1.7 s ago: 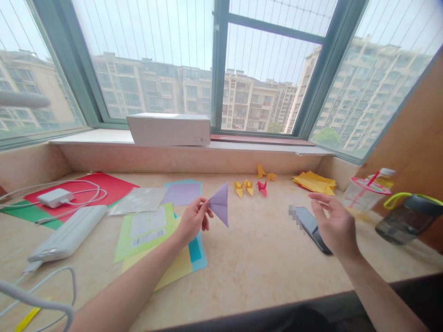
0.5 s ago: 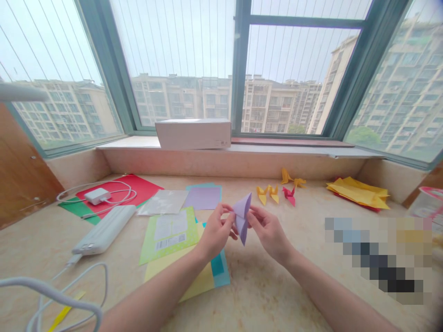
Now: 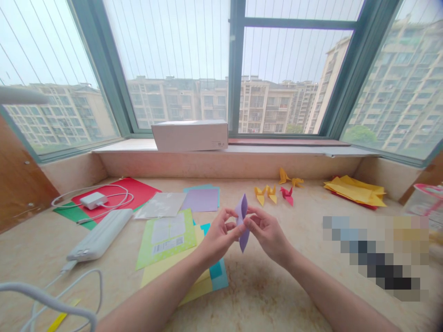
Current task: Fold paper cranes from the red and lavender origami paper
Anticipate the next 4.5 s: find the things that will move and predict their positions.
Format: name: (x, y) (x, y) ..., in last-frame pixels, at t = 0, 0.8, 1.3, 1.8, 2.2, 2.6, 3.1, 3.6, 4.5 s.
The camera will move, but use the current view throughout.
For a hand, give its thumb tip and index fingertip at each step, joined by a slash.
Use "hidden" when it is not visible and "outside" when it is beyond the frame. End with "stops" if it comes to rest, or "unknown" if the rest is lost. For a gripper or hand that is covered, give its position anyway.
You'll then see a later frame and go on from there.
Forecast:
folded lavender origami paper: (243, 221) (246, 224) (242, 226) (245, 228) (251, 227) (247, 234) (250, 236) (249, 236) (241, 230)
left hand: (246, 224)/(238, 220) (243, 221)/(246, 214) (248, 238)/(244, 208) (237, 229)/(244, 207) (236, 226)/(243, 205) (242, 216)/(245, 213) (242, 219)/(246, 216) (242, 219)/(246, 217) (236, 213)/(236, 217)
right hand: (245, 220)/(239, 209) (251, 223)/(244, 210) (250, 227)/(237, 212) (252, 221)/(245, 216) (258, 220)/(249, 217) (257, 225)/(245, 224) (260, 226)/(249, 228) (260, 228)/(249, 230) (249, 216)/(244, 213)

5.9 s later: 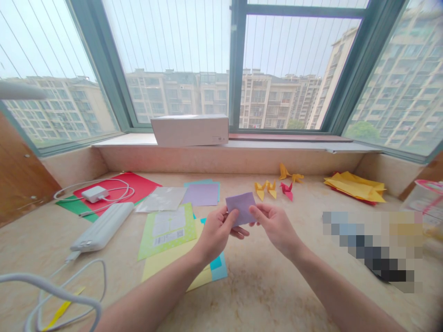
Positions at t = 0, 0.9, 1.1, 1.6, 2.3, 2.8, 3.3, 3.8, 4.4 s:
folded lavender origami paper: (242, 208) (235, 217) (242, 201) (240, 212) (245, 224) (248, 223) (248, 224) (248, 227) (250, 230)
left hand: (243, 211)/(246, 212) (227, 201)/(241, 221) (224, 197)/(236, 209) (242, 210)/(248, 213) (238, 210)/(238, 223) (238, 212)/(237, 211) (240, 212)/(240, 211) (241, 215)/(243, 216) (242, 216)/(243, 216)
right hand: (251, 207)/(246, 209) (244, 215)/(244, 223) (254, 211)/(249, 210) (250, 210)/(248, 198) (248, 211)/(249, 213) (250, 211)/(249, 213) (250, 214)/(247, 211) (250, 214)/(250, 217) (248, 214)/(250, 220)

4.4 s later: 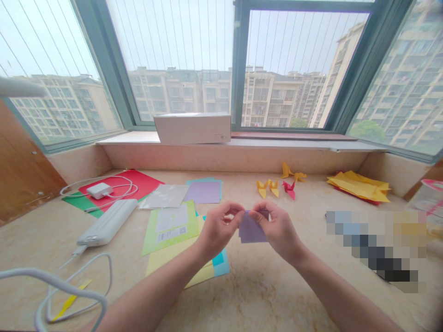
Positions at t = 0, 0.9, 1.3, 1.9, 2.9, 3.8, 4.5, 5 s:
folded lavender origami paper: (252, 228) (255, 226) (253, 219) (243, 208) (240, 216) (245, 207) (244, 199) (246, 200)
left hand: (245, 214)/(245, 213) (249, 215)/(245, 227) (255, 221)/(255, 224) (244, 207)/(249, 218) (242, 206)/(245, 222) (237, 205)/(237, 190) (237, 204)/(238, 197) (245, 211)/(243, 204)
right hand: (250, 212)/(253, 217) (258, 202)/(254, 202) (260, 199)/(256, 203) (251, 208)/(249, 215) (248, 213)/(248, 222) (255, 202)/(251, 208) (251, 217)/(247, 203) (257, 203)/(253, 208)

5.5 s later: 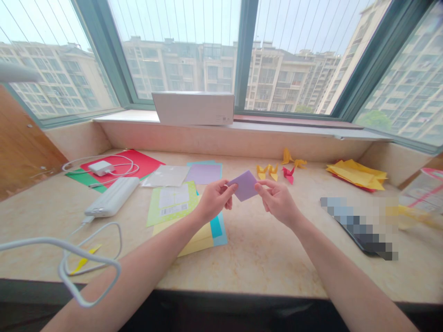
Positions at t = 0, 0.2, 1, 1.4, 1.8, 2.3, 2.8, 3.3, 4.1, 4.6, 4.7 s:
left hand: (239, 185)/(237, 192) (238, 186)/(239, 180) (236, 182)/(235, 178) (235, 182)/(238, 179) (240, 187)/(242, 186) (239, 186)/(242, 188) (238, 188)/(237, 175) (241, 191)/(238, 175) (236, 190)/(239, 176) (236, 188)/(240, 179) (237, 188)/(240, 179)
right hand: (256, 184)/(252, 189) (259, 181)/(256, 187) (253, 185)/(250, 193) (253, 186)/(251, 187) (253, 186)/(251, 182) (255, 184)/(254, 177) (257, 185)/(256, 175) (255, 188)/(254, 177) (252, 190)/(248, 181) (252, 189)/(254, 174) (253, 190)/(254, 174)

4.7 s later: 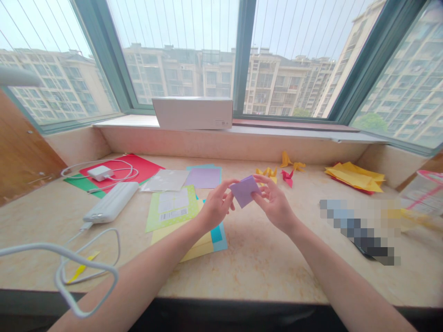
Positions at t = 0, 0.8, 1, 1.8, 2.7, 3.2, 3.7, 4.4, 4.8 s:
folded lavender origami paper: (245, 191) (246, 200) (248, 198) (247, 203) (234, 218) (238, 223) stops
left hand: (236, 193)/(240, 183) (237, 194)/(239, 183) (238, 191)/(240, 187) (238, 191)/(238, 200) (235, 202)/(238, 206) (238, 209)/(240, 209) (225, 236)/(232, 242) (221, 237)/(238, 234) (219, 239)/(236, 237)
right hand: (252, 193)/(253, 178) (251, 196)/(253, 194) (253, 194)/(251, 192) (251, 195)/(246, 196) (246, 221)/(243, 223) (245, 223)/(245, 227) unknown

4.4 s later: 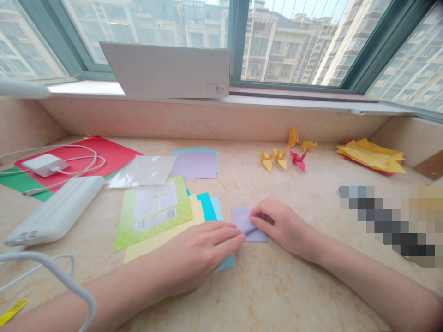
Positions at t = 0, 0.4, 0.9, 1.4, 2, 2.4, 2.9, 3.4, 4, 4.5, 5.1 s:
right hand: (253, 220)/(252, 224) (254, 221)/(249, 221) (253, 222)/(249, 220) (253, 218)/(249, 219) (255, 218)/(250, 215) (258, 217)/(252, 218) (258, 216)/(263, 225) (256, 217)/(261, 224) (258, 218)/(254, 216) (268, 231)/(251, 224) (275, 234)/(258, 226)

